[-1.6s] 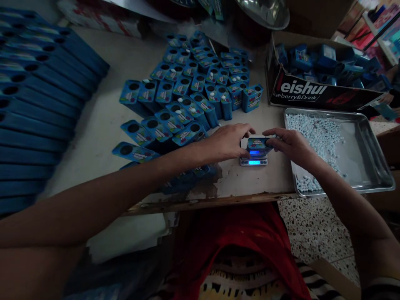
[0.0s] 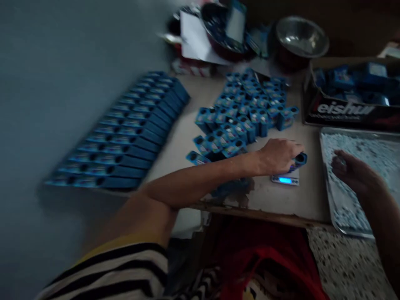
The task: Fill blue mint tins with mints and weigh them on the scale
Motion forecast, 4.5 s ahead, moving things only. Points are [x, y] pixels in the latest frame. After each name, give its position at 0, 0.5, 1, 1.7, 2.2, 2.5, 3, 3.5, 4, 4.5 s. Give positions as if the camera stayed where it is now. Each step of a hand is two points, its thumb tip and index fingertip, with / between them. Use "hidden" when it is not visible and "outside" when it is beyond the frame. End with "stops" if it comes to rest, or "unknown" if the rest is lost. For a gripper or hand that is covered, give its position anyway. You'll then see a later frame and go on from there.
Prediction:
blue mint tin: [298, 161] [176, 55] hidden hidden hidden hidden hidden hidden hidden hidden
blue mint tin: [263, 122] [263, 122] [263, 122] [262, 126] [283, 161] [288, 162] [288, 162] [288, 162] [286, 161] [283, 161]
handful of white mints: [339, 164] hidden hidden hidden hidden hidden [326, 171] [317, 145] [323, 152] [315, 160]
left hand: [286, 156]/[294, 149] [185, 45]/[176, 41] [189, 73]/[179, 64] [168, 145]/[174, 127] [210, 154]/[219, 140] [217, 166]/[226, 149] [255, 178]/[259, 160] [273, 158]/[274, 155] [276, 156]/[276, 156] [283, 166]/[269, 146]
right hand: [333, 150]/[334, 153] [304, 138]/[304, 153] [264, 133]/[263, 128] [270, 121]/[264, 120] [293, 159]/[294, 158] [309, 148]/[312, 155] [318, 158]/[321, 161] [317, 123]/[315, 135] [317, 140]/[320, 140] [366, 155]/[357, 156]

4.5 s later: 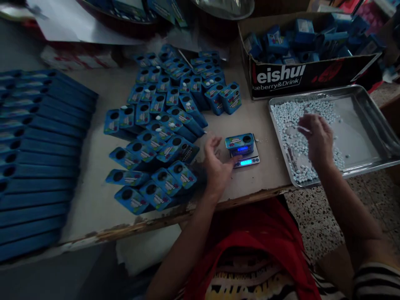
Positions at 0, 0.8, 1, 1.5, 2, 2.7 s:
blue mint tin: [240, 144] [249, 141] [236, 141] [241, 145] stops
handful of white mints: [268, 134] [265, 147] [265, 146] [289, 139] [262, 135] hidden
left hand: [242, 149]/[220, 134] [243, 143]/[240, 135] [238, 147]/[225, 138] [223, 165]/[208, 148] unknown
right hand: [308, 115]/[303, 118] [264, 128]/[266, 136] [265, 133]/[268, 132] [283, 129]/[284, 131] [250, 128]/[251, 127] [243, 141]/[243, 138]

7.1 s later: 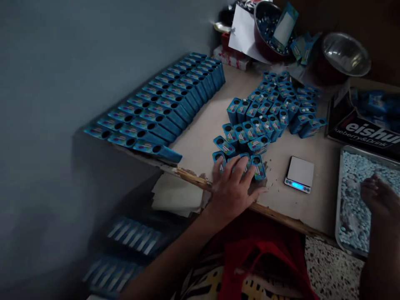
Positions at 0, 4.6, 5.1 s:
right hand: [373, 177]/[381, 181] [309, 169]/[312, 172] [352, 170]/[351, 166]

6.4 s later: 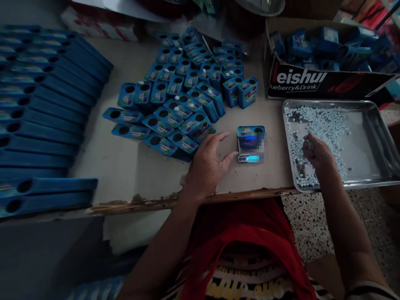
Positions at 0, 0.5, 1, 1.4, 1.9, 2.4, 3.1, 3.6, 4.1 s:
blue mint tin: [251, 135] [251, 135] [251, 135] [251, 135] [251, 135] [161, 153] [42, 163] [64, 172] [78, 174]
blue mint tin: [183, 142] [183, 142] [183, 142] [183, 142] [183, 142] [192, 146] [203, 149] [253, 136] [251, 135]
left hand: [233, 151]/[229, 133] [226, 157]/[222, 143] [229, 159]/[227, 143] [226, 161]/[225, 144] [231, 154]/[229, 137] [149, 158]/[143, 136] [6, 169]/[36, 154] [60, 178]/[53, 157] [162, 173]/[151, 156]
right hand: [307, 130]/[308, 138] [249, 121]/[259, 128] [255, 120]/[266, 121] [297, 131]/[297, 130] [258, 110]/[259, 118] [208, 115]/[217, 125] [220, 141]/[218, 148] [259, 136]/[263, 138] [279, 116]/[284, 122]

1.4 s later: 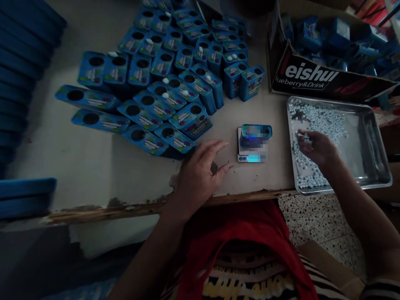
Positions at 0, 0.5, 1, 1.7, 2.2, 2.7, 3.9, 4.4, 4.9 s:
blue mint tin: [256, 134] [256, 134] [149, 155] outside outside [38, 171] stops
blue mint tin: [175, 138] [175, 138] [187, 143] [202, 148] [257, 135] [255, 135] [270, 137] [316, 139] [316, 136]
left hand: [228, 161]/[228, 144] [234, 154]/[232, 136] [139, 162]/[130, 134] outside outside [153, 176]/[140, 158] [261, 137]/[268, 129] [314, 142]/[315, 146] [307, 140]/[311, 144]
right hand: [301, 133]/[302, 132] [272, 111]/[270, 118] [215, 112]/[222, 122] [222, 139]/[219, 147] [264, 136]/[267, 139] [288, 117]/[292, 124] [303, 142]/[304, 142] [309, 141]/[306, 140] [307, 137]/[304, 136]

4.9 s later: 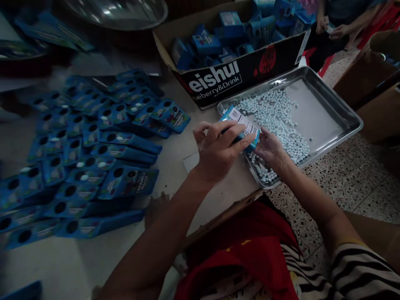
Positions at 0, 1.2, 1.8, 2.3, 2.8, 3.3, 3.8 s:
blue mint tin: [241, 128] [187, 161] [187, 161] [187, 161] [187, 147] [209, 157] [192, 162]
left hand: [242, 135]/[250, 135] [148, 206]/[131, 198] [150, 206]/[128, 194] [185, 177]/[150, 162] [199, 161]/[213, 155] [204, 160]/[206, 149] [202, 164]/[191, 154]
right hand: [257, 126]/[252, 127] [195, 142]/[207, 144] [173, 149]/[185, 144] [164, 147]/[181, 141] [237, 134]/[233, 135] [223, 153]/[222, 149] [219, 152]/[191, 153]

